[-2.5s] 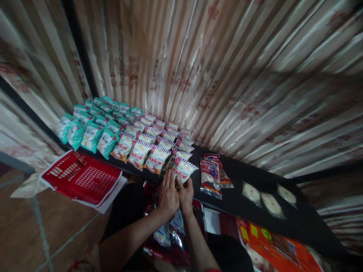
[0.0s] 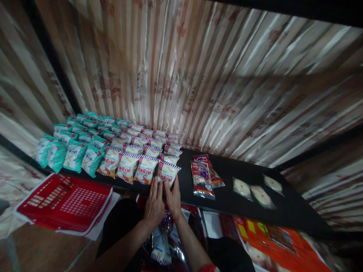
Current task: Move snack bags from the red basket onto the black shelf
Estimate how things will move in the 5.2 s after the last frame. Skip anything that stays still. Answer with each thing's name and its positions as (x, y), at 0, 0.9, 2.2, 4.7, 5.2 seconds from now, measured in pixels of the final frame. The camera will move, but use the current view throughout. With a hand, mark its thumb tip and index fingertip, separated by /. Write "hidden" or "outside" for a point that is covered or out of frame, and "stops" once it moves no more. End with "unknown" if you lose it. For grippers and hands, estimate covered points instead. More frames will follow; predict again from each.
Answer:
left hand: (158, 199)/(162, 182) (163, 192)/(168, 180) (162, 188)/(167, 180) (155, 237)/(163, 229) (149, 238)/(158, 229)
right hand: (168, 182)/(175, 173) (184, 166)/(179, 160) unknown

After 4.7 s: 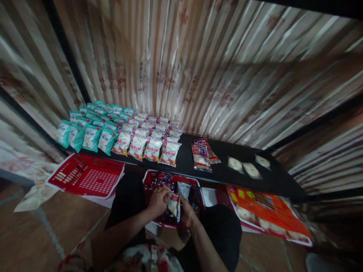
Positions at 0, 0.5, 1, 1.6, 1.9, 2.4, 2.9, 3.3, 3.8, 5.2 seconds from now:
white snack bag with striped edges: (174, 206) (172, 205) (173, 204) (175, 198) (171, 194) (169, 185) (167, 180) (165, 175) (170, 169) (171, 160)
left hand: (165, 198)/(170, 193) (160, 199)/(166, 193) (162, 199)/(167, 193) (163, 197)/(166, 192) (161, 194)/(162, 189) (161, 190)/(162, 183) (161, 186)/(159, 176) (159, 181)/(160, 175) (163, 175)/(163, 168) (165, 166)/(164, 158)

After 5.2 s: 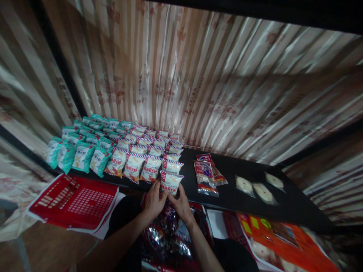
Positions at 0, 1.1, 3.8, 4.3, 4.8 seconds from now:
right hand: (168, 192)/(173, 180) (169, 188)/(173, 178) (187, 140)/(186, 142) (184, 146)/(183, 148) (184, 147)/(183, 147)

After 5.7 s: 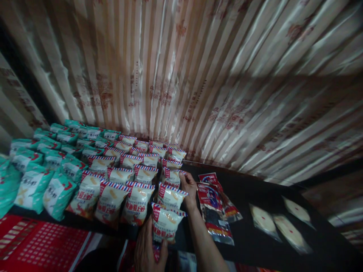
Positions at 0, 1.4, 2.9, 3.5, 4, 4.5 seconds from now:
white snack bag with striped edges: (166, 223) (168, 212) (164, 209) (165, 208) (165, 212) (165, 214)
left hand: (159, 236)/(150, 218) (160, 229)/(154, 210) (131, 238)/(133, 218) (148, 240)/(154, 220) (151, 238)/(159, 221) (150, 239)/(158, 220)
right hand: (181, 174)/(180, 174) (166, 228)/(174, 213) (166, 227)/(182, 211) (172, 217)/(178, 198) (189, 185)/(179, 175) unknown

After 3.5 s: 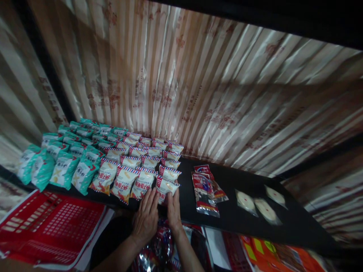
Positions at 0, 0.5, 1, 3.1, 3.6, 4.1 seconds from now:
white snack bag with striped edges: hidden hidden hidden (178, 250) (169, 259) (168, 269)
left hand: (153, 209)/(159, 194) (156, 208)/(162, 195) (155, 209)/(161, 195) (176, 252)/(172, 251) (164, 262)/(163, 253) (157, 263)/(164, 246)
right hand: (172, 193)/(176, 182) (186, 171)/(178, 165) unknown

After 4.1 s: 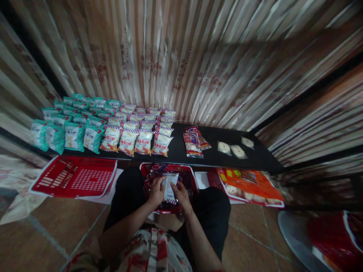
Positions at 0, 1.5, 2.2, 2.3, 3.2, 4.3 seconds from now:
white snack bag with striped edges: (170, 188) (164, 191) (160, 197) (160, 197) (166, 182) (147, 154)
left hand: (162, 186)/(166, 178) (168, 192)/(165, 181) unknown
right hand: (172, 182)/(174, 182) (172, 185)/(171, 181) (168, 188)/(165, 183) (167, 188)/(164, 184) (173, 182)/(169, 183) (151, 160)/(153, 155)

